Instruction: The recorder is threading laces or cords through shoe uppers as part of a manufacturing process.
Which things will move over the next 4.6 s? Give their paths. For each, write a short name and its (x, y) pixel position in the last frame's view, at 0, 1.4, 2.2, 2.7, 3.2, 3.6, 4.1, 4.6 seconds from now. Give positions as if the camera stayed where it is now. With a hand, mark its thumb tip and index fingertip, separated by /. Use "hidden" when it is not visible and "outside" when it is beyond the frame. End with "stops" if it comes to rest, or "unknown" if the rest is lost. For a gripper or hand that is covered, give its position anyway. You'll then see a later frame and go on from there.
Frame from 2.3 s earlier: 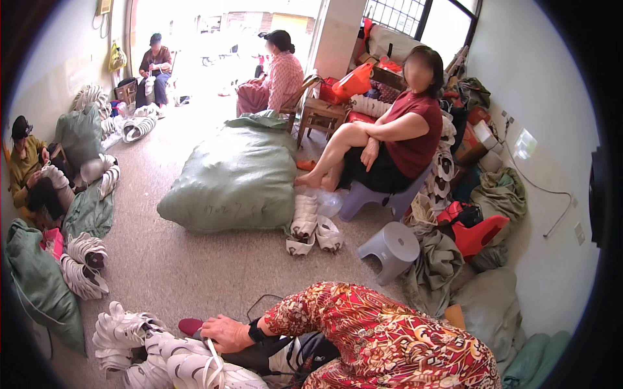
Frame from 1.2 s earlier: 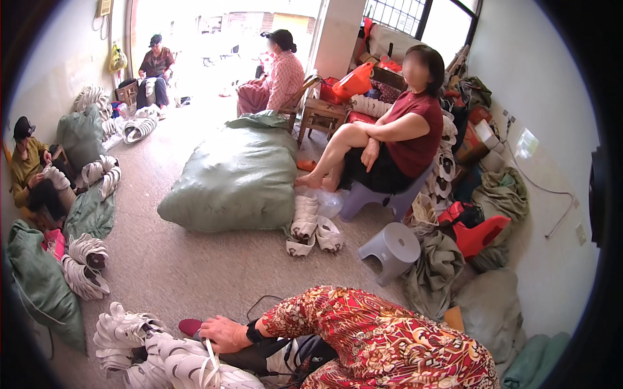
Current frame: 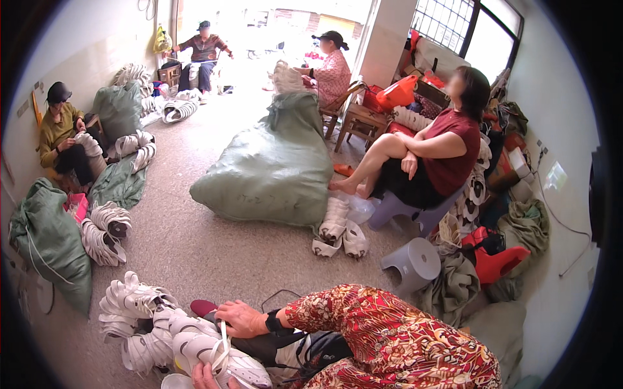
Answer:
white shoelace: (223, 348) (219, 345) (221, 349) (229, 347) (240, 347) stops

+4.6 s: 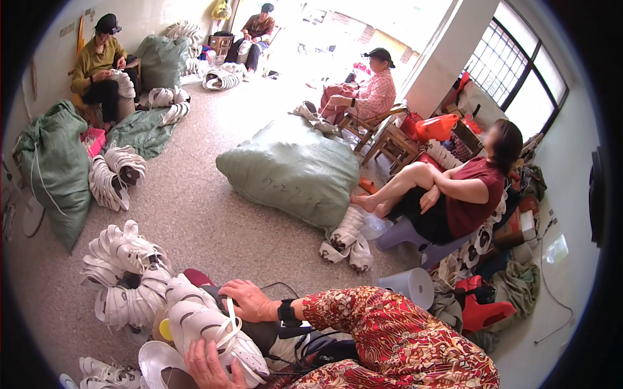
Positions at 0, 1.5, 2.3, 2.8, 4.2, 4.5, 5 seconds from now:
white shoelace: (230, 329) (221, 325) (228, 326) (233, 324) (236, 334) (238, 341) (227, 383)
white shoe upper: (239, 352) (239, 351) (241, 353) (241, 348) (233, 350) (235, 353) (233, 367)
left hand: (236, 358)/(211, 340) (244, 357)/(218, 338) (240, 357)/(217, 339) (242, 356)/(221, 340) (237, 362)/(235, 361) (238, 361)/(234, 356) outside
right hand: (226, 303)/(222, 293) (218, 305)/(218, 296) (222, 304)/(220, 297) (225, 302)/(222, 292) (259, 307)/(249, 310) (251, 329)/(247, 333) (221, 361)/(219, 363)

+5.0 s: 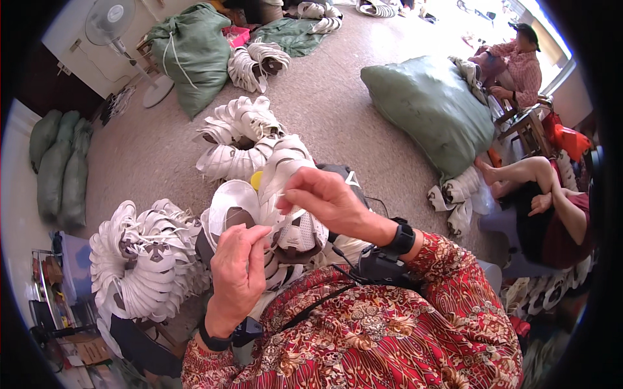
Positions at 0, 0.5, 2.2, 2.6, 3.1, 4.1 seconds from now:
white shoelace: (278, 220) (262, 228) (268, 224) (268, 217) (271, 201) (323, 174)
white shoe upper: (297, 231) (297, 231) (297, 231) (297, 231) (298, 221) (287, 218)
left hand: (259, 239)/(265, 228) (250, 228)/(250, 212) (261, 226)/(267, 219) (259, 219)/(260, 212) (308, 221)/(276, 191) (333, 237)/(321, 203)
right hand: (288, 197)/(285, 200) (269, 213)/(265, 210) (274, 225)/(272, 220) (276, 220)/(270, 217) (281, 202)/(280, 204) outside

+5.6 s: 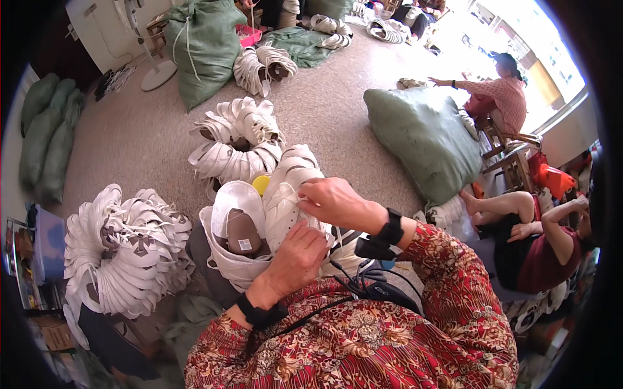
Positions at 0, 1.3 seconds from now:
white shoelace: (305, 214) (324, 213)
left hand: (325, 250)/(325, 246) (320, 242)/(315, 236)
right hand: (304, 201)/(306, 197) (350, 217)/(343, 219)

